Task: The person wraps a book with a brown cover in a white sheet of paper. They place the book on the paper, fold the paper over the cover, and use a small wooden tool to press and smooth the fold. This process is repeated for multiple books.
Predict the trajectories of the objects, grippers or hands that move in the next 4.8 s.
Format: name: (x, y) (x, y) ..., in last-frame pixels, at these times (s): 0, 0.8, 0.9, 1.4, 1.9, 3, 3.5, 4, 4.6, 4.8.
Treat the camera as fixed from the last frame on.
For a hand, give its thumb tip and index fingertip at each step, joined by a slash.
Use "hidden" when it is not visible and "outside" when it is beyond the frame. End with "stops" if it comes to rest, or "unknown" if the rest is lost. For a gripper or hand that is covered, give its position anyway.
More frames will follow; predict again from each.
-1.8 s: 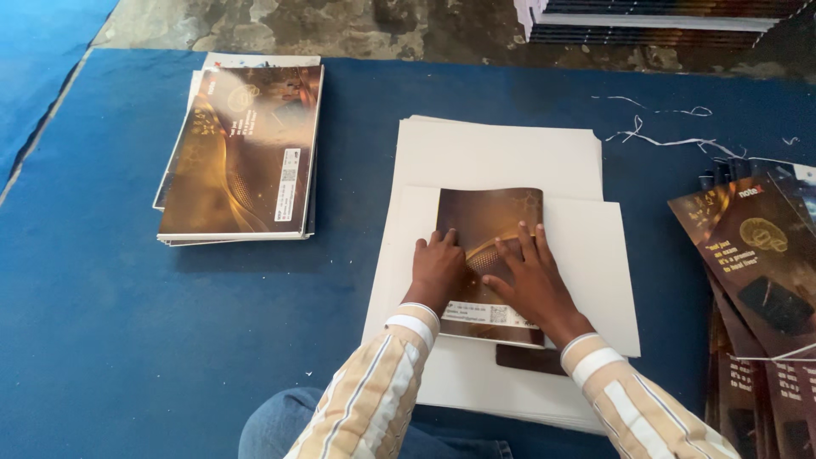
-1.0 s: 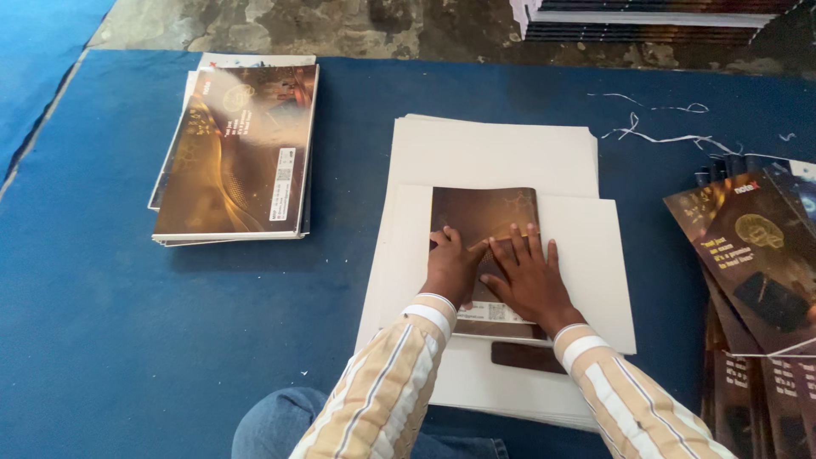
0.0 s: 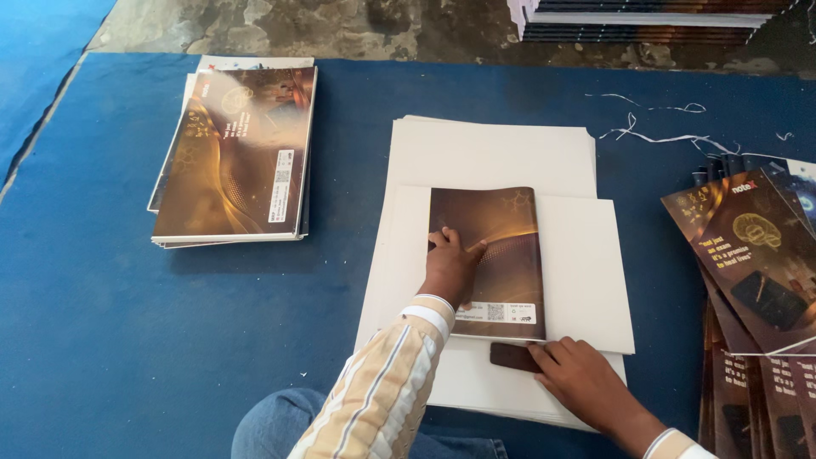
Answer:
dark wooden folding tool: (525, 358) (533, 325) (535, 320) (537, 320) (541, 278) (542, 208) (546, 188) (541, 205) (542, 278) (546, 298)
right hand: (536, 378)/(531, 346) (555, 340)/(532, 310) (554, 335)/(528, 301) (544, 336)/(536, 303) (548, 292)/(544, 264) (547, 221)/(551, 199) (545, 198)/(555, 179) (544, 217)/(550, 196) (549, 286)/(540, 264) (551, 309)/(536, 286)

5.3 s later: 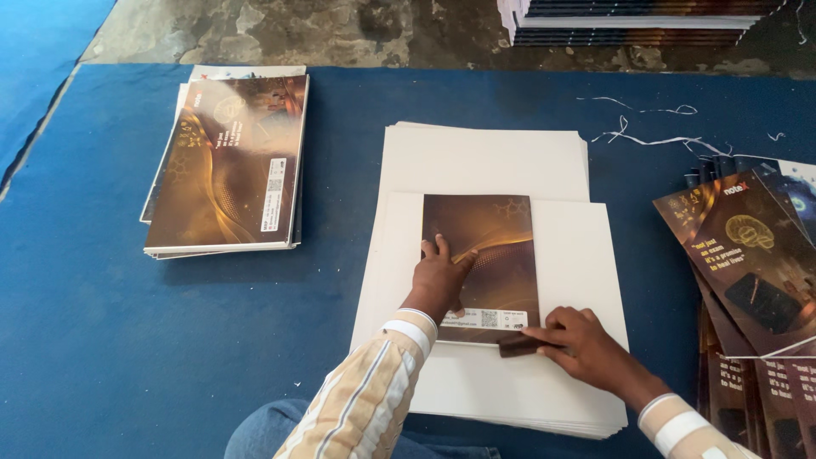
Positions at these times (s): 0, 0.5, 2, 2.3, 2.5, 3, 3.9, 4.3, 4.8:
dark wooden folding tool: (530, 343) (545, 362) (553, 376) stops
brown-covered booklet with white pages: (479, 269) (480, 270) (640, 207) (786, 150) (753, 218) (727, 257) stops
brown-covered booklet with white pages: (574, 261) (574, 261) (574, 261) (574, 261) (574, 261) (574, 261) (510, 306) (518, 311) (537, 309)
left hand: (455, 317)/(476, 251) (456, 318)/(477, 253) (432, 286)/(413, 252) (434, 286)/(413, 253) (434, 286)/(412, 252) (435, 287)/(414, 251) (397, 295)/(375, 271) (390, 283)/(365, 272) (405, 273)/(401, 276)
right hand: (538, 353)/(519, 327) (545, 375)/(544, 354) (684, 247)/(694, 230) (792, 228)/(812, 213) (728, 262)/(742, 247) (595, 297)/(625, 284) (613, 294)/(622, 282) (625, 291)/(627, 277) (639, 285)/(647, 271)

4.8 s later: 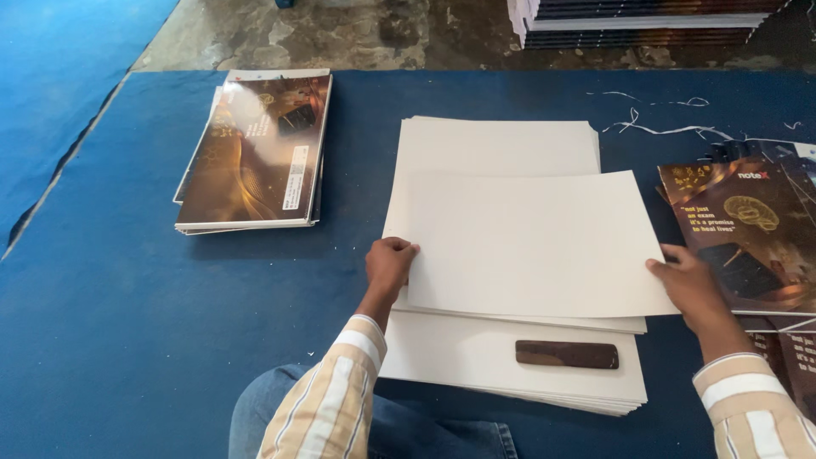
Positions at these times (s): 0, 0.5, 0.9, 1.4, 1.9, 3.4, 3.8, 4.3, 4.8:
brown-covered booklet with white pages: (533, 242) (535, 242) (519, 236) (514, 226) (501, 223) (482, 239) (486, 240) stops
left hand: (416, 246)/(412, 250) (429, 249)/(417, 248) (432, 249)/(421, 242) (432, 247)/(424, 242) (428, 248)/(425, 239) (435, 251)/(427, 241) (428, 245)/(433, 219) (470, 256)/(456, 243) (462, 290)/(456, 253)
right hand: (649, 263)/(658, 251) (639, 234)/(647, 226) (539, 244)/(542, 209) (526, 228)/(539, 192) (503, 236)/(531, 191) (470, 257)/(497, 205) (469, 259)/(495, 208) (524, 266)/(533, 242) (555, 362)/(541, 329)

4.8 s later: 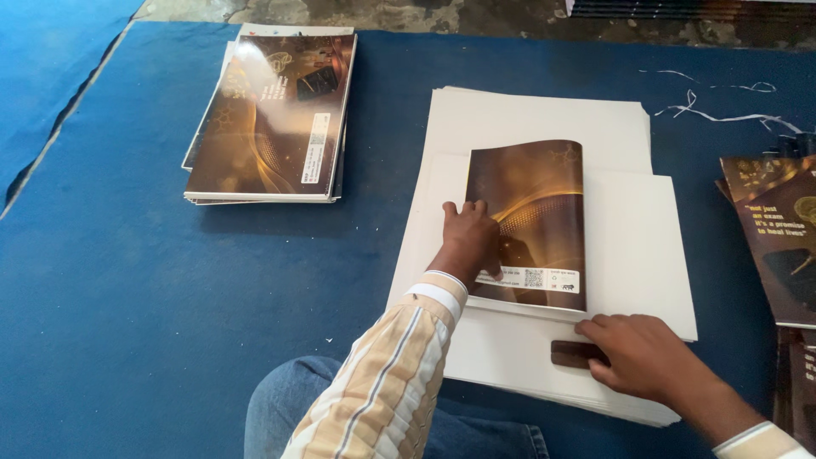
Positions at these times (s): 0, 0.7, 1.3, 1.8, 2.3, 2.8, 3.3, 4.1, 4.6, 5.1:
dark wooden folding tool: (587, 356) (604, 279) (577, 296) (578, 264) (579, 221) (582, 184) (586, 159) (572, 202) (577, 285) (589, 345)
left hand: (493, 282)/(488, 242) (492, 271)/(519, 203) (493, 278)/(518, 209) (492, 276)/(517, 209) (492, 276)/(515, 213) (492, 274)/(516, 213) (492, 276)/(515, 212) (493, 276)/(515, 212) (491, 273)/(511, 213) (494, 255)/(512, 214)
right hand: (592, 364)/(578, 328) (606, 292)/(590, 267) (579, 311)/(567, 284) (584, 280)/(574, 253) (583, 236)/(576, 210) (583, 201)/(583, 174) (586, 175)/(594, 153) (574, 216)/(565, 190) (577, 301)/(557, 275) (581, 354)/(560, 331)

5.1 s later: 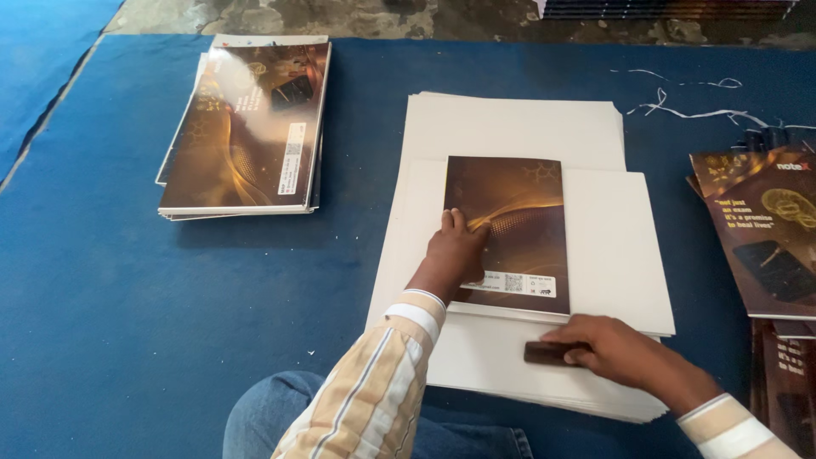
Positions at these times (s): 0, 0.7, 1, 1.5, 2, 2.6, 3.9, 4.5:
brown-covered booklet with white pages: (506, 233) (524, 233) (532, 231) (606, 175) (760, 75) (736, 217) stops
brown-covered booklet with white pages: (612, 245) (612, 245) (612, 245) (612, 245) (612, 245) (612, 245) (542, 243) (562, 245)
left hand: (473, 262)/(488, 221) (495, 277)/(506, 226) (448, 245)/(418, 209) (443, 257)/(404, 238) (441, 257)/(401, 236) (441, 257)/(398, 229) (554, 300)/(570, 357) (419, 256)/(427, 261)
right hand: (558, 360)/(538, 337) (558, 289)/(604, 257) (571, 285)/(596, 268) (674, 229)/(689, 202) (749, 260)/(762, 242) (709, 269)/(725, 242) (668, 265)/(689, 252) (682, 264)/(697, 248)

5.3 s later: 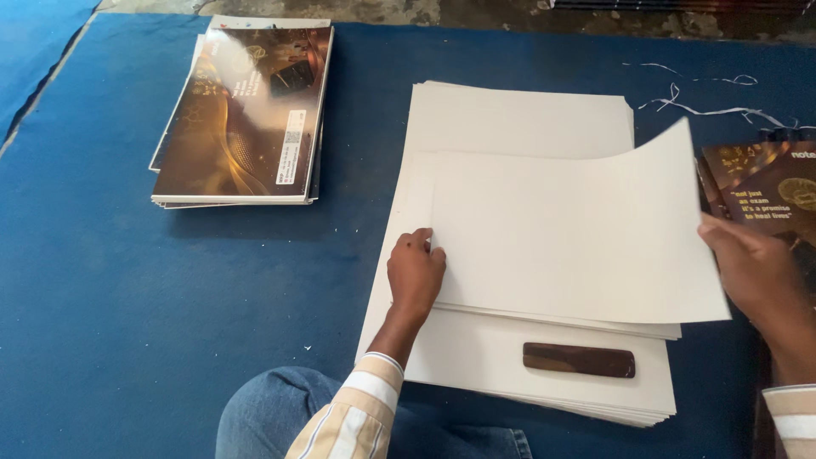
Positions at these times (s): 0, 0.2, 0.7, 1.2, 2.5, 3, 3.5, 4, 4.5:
brown-covered booklet with white pages: (567, 236) (554, 235) (540, 222) (518, 218) (493, 225) (492, 227) (494, 228) (496, 230) (502, 229)
left hand: (437, 250)/(428, 231) (437, 249)/(429, 232) (437, 247)/(430, 228) (437, 249)/(431, 243) (443, 250)/(426, 232) (439, 251)/(427, 238) (439, 250)/(424, 227) (436, 252)/(433, 216) (466, 257)/(468, 241)
right hand: (704, 236)/(703, 224) (664, 235)/(639, 214) (553, 249)/(584, 189) (537, 233)/(536, 189) (490, 246)/(506, 193) (487, 248)/(504, 196) stops

